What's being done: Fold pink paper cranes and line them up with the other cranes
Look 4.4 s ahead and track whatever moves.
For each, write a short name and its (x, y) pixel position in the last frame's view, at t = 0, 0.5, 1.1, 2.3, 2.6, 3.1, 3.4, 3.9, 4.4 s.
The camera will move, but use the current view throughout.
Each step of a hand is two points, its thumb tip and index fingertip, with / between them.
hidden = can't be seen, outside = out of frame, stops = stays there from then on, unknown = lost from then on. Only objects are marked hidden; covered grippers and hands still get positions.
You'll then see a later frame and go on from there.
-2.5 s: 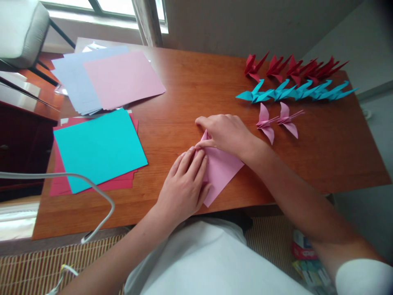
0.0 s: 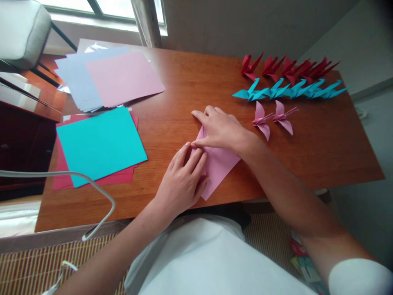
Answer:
creased pink origami paper: (211, 161) (210, 160) (208, 159) (208, 161) (209, 159) (207, 158) (205, 160) (192, 179) (194, 172)
left hand: (206, 178)/(207, 153) (205, 178)/(205, 154) (203, 177)/(204, 156) (202, 177)/(203, 156) (202, 176)/(203, 156) (202, 176)/(202, 156) (188, 163)/(189, 146) (175, 153)/(173, 134) (184, 161)/(186, 148)
right hand: (194, 143)/(193, 118) (200, 121)/(197, 107) (197, 129)/(198, 117) (191, 144)/(195, 120) (195, 135)/(196, 118) (205, 112)/(197, 108) (216, 136)/(213, 126) (218, 153)/(218, 137) (222, 156)/(217, 153)

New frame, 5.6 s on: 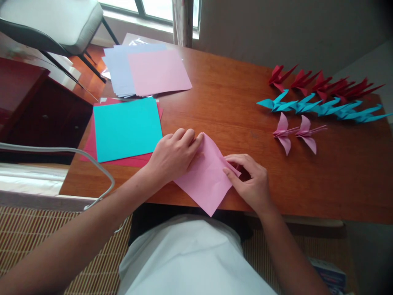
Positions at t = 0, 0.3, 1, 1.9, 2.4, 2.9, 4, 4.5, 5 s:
left hand: (200, 152)/(202, 135) (201, 151)/(202, 135) (200, 150)/(201, 134) (201, 166)/(203, 152) (199, 171)/(208, 155) stops
right hand: (227, 168)/(223, 162) (226, 172)/(216, 158) (221, 175)/(211, 169) (220, 176)/(210, 168) (219, 176)/(209, 169) (220, 177)/(209, 170) (204, 132)/(208, 136) (206, 133)/(210, 136) (214, 155)/(219, 151)

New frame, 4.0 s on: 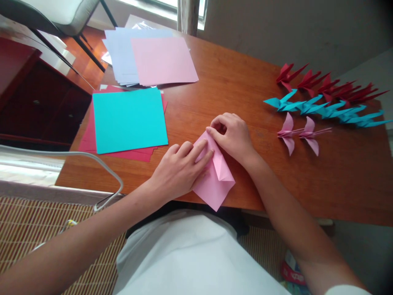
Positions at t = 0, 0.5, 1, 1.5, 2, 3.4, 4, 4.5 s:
left hand: (202, 167)/(212, 152) (203, 166)/(213, 151) (203, 167)/(213, 152) (204, 167)/(214, 150) (203, 167)/(214, 150) (206, 168)/(214, 150) (207, 168)/(214, 146) (203, 158)/(198, 136)
right hand: (209, 128)/(213, 132) (211, 129)/(215, 133) (219, 152)/(224, 148) (214, 138)/(221, 140) (207, 123)/(212, 126) (208, 125)/(215, 127) (218, 140)/(217, 139) (239, 153)/(234, 145)

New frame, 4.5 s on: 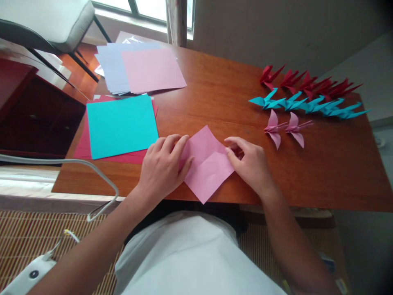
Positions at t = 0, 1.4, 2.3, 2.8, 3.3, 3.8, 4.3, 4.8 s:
creased pink origami paper: (205, 164) (201, 167) (214, 166) (217, 170) stops
left hand: (193, 157)/(188, 137) (191, 147)/(192, 138) (197, 160)/(205, 140) (201, 163)/(210, 144) (203, 167)/(213, 143) (215, 173)/(217, 148) (206, 173)/(218, 149) (205, 174)/(218, 155)
right hand: (228, 151)/(223, 143) (212, 168)/(210, 147) (232, 154)/(226, 145) (226, 153)/(218, 145) (222, 152)/(217, 138) (220, 147)/(215, 133) (221, 149)/(215, 134) (222, 150)/(218, 132)

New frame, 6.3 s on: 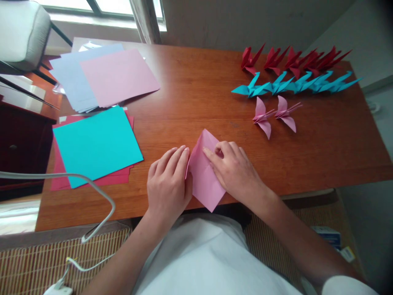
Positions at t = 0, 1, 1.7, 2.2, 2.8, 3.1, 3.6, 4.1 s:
left hand: (189, 171)/(191, 149) (186, 170)/(194, 147) (191, 174)/(202, 155) (197, 173)/(202, 155) (199, 174)/(206, 158) (200, 175)/(207, 157) (201, 175)/(210, 158) (202, 175)/(211, 158)

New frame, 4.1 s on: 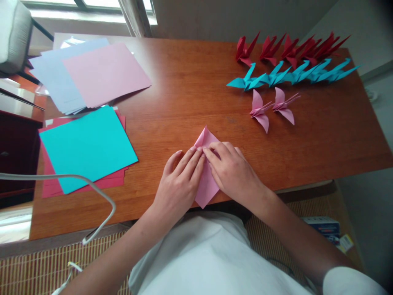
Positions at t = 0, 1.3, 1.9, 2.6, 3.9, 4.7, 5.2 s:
right hand: (209, 162)/(202, 149) (207, 146)/(200, 128) (208, 145)/(200, 128) (206, 143)/(200, 131) (201, 125)/(208, 124) (200, 131)/(206, 126) (196, 132)/(206, 126)

